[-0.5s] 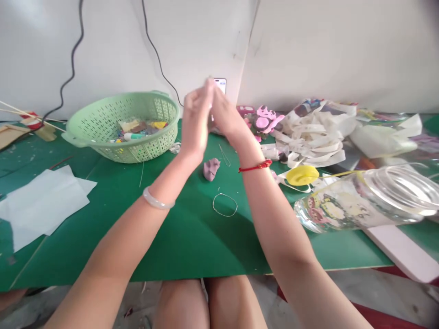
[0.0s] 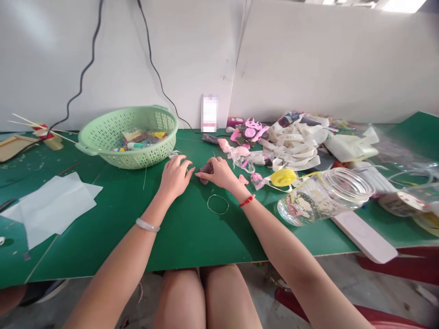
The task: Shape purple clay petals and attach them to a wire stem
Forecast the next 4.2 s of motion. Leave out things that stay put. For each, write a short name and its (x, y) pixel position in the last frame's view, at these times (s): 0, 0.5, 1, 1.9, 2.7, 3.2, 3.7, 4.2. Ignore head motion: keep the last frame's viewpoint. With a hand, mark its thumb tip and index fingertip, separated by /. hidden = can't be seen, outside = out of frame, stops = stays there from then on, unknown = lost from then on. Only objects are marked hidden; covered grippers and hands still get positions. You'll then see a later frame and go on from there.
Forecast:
large purple clay piece: (205, 173) (208, 168) (223, 169) (198, 164) (181, 162) (188, 172) (182, 167) (185, 174)
left hand: (193, 168)/(193, 165) (188, 166)/(183, 150) (195, 168)/(179, 151) (211, 165)/(209, 157) (185, 148)/(185, 157) (186, 147)/(188, 162) (181, 145)/(191, 147) (180, 141)/(178, 172)
right hand: (196, 175)/(207, 168) (204, 157)/(207, 157) (219, 143)/(222, 159) (199, 149)/(204, 169) (189, 167)/(193, 168) (211, 135)/(215, 126) (183, 174)/(187, 172) (183, 182)/(189, 183)

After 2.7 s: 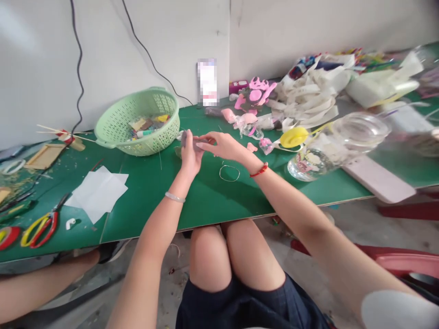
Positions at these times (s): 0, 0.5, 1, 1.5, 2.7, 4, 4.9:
large purple clay piece: (188, 140) (195, 148) (188, 144) (193, 150) (202, 146) (199, 144) (179, 147)
left hand: (189, 127)/(191, 135) (190, 125)/(195, 140) (185, 124)/(194, 123) (183, 119)/(187, 149) (224, 147)/(213, 156) (216, 138)/(206, 152) (175, 117)/(186, 141)
right hand: (197, 143)/(200, 144) (211, 106)/(214, 95) (192, 151)/(196, 148) (193, 159)/(199, 158) (201, 132)/(219, 147) (208, 121)/(213, 147) (214, 126)/(220, 129)

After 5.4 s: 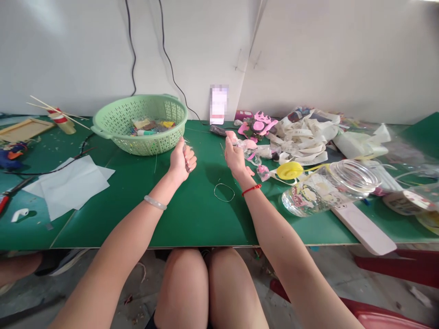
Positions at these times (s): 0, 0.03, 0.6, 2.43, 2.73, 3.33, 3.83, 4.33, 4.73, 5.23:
large purple clay piece: (187, 155) (186, 155) (189, 151) hidden hidden (212, 151) (217, 157) (214, 164) (219, 160) (222, 159)
thin wire loop: (224, 192) (224, 192) (224, 192) (225, 187) (212, 157) (204, 149) (208, 154) (210, 156) (211, 160) (213, 156)
left hand: (181, 126)/(183, 156) (181, 126)/(183, 156) (181, 120)/(190, 148) (219, 178)/(216, 182) (210, 155)/(205, 160) (202, 144)/(199, 150) (205, 146)/(200, 152) (213, 154)/(211, 156) (210, 151)/(211, 150) (209, 152)/(210, 153)
right hand: (224, 134)/(228, 157) (224, 135)/(229, 157) (208, 145)/(203, 144) unknown

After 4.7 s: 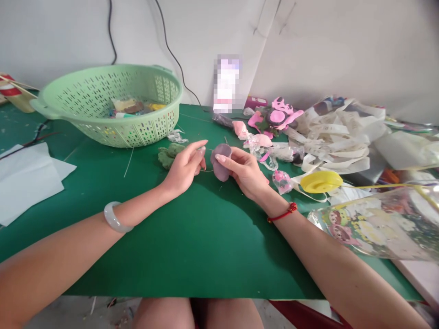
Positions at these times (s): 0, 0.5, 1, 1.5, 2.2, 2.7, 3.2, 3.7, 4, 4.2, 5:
left hand: (210, 147)/(211, 146) (208, 148)/(209, 149) (218, 151)/(209, 158) (218, 153)/(215, 156) (221, 160)/(222, 151) (226, 167)/(218, 156) (221, 155)/(215, 157) (223, 157)/(211, 164) (214, 145)/(210, 162) (221, 152)/(218, 161) (225, 157)/(216, 167)
right hand: (218, 155)/(217, 157) (221, 152)/(221, 155) (215, 166)/(216, 160) (218, 160)/(225, 143) (217, 155)/(223, 159) (218, 154)/(223, 164) (218, 153)/(223, 168) (218, 154)/(223, 167) (218, 154)/(225, 164) (218, 154)/(226, 159) (219, 153)/(220, 147)

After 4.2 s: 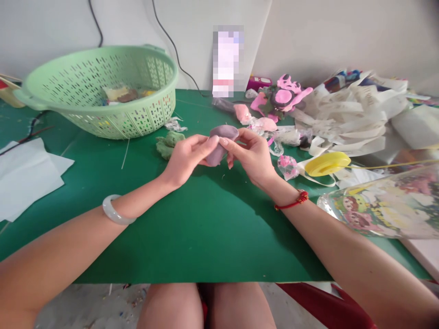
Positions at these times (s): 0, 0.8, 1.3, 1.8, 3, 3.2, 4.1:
large purple clay piece: (219, 145) (218, 147) (215, 152) (217, 151) (215, 135) (216, 140) (215, 154)
left hand: (222, 136)/(218, 148) (225, 142)/(217, 154) (226, 146)/(204, 157) (218, 136)/(204, 157) (218, 138)/(204, 146) (228, 148)/(205, 152) (228, 154)/(207, 151)
right hand: (218, 139)/(227, 146) (219, 139)/(220, 132) (220, 137)/(226, 150) (233, 122)/(229, 155) (219, 144)/(222, 149) (222, 137)/(221, 147) (220, 135)/(221, 157)

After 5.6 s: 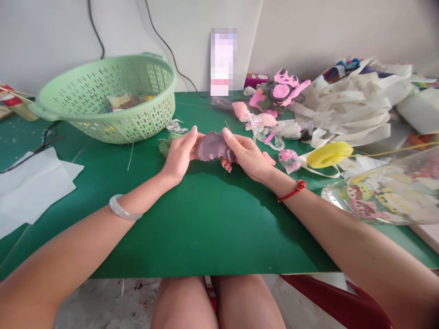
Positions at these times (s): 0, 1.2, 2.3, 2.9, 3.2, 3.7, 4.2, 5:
large purple clay piece: (214, 147) (219, 140) (219, 138) (215, 141) (217, 143) (215, 137) (219, 130) (220, 130)
left hand: (203, 125)/(202, 146) (212, 129)/(214, 157) (222, 143)/(217, 135) (223, 141)/(217, 165) (223, 141)/(215, 157) (229, 152)/(213, 141) (220, 152)/(214, 137) (223, 147)/(218, 139)
right hand: (222, 128)/(224, 154) (225, 125)/(222, 142) (225, 127)/(227, 139) (218, 134)/(222, 145) (226, 125)/(224, 148) (226, 129)/(228, 148) (221, 133)/(230, 142) (216, 141)/(221, 144)

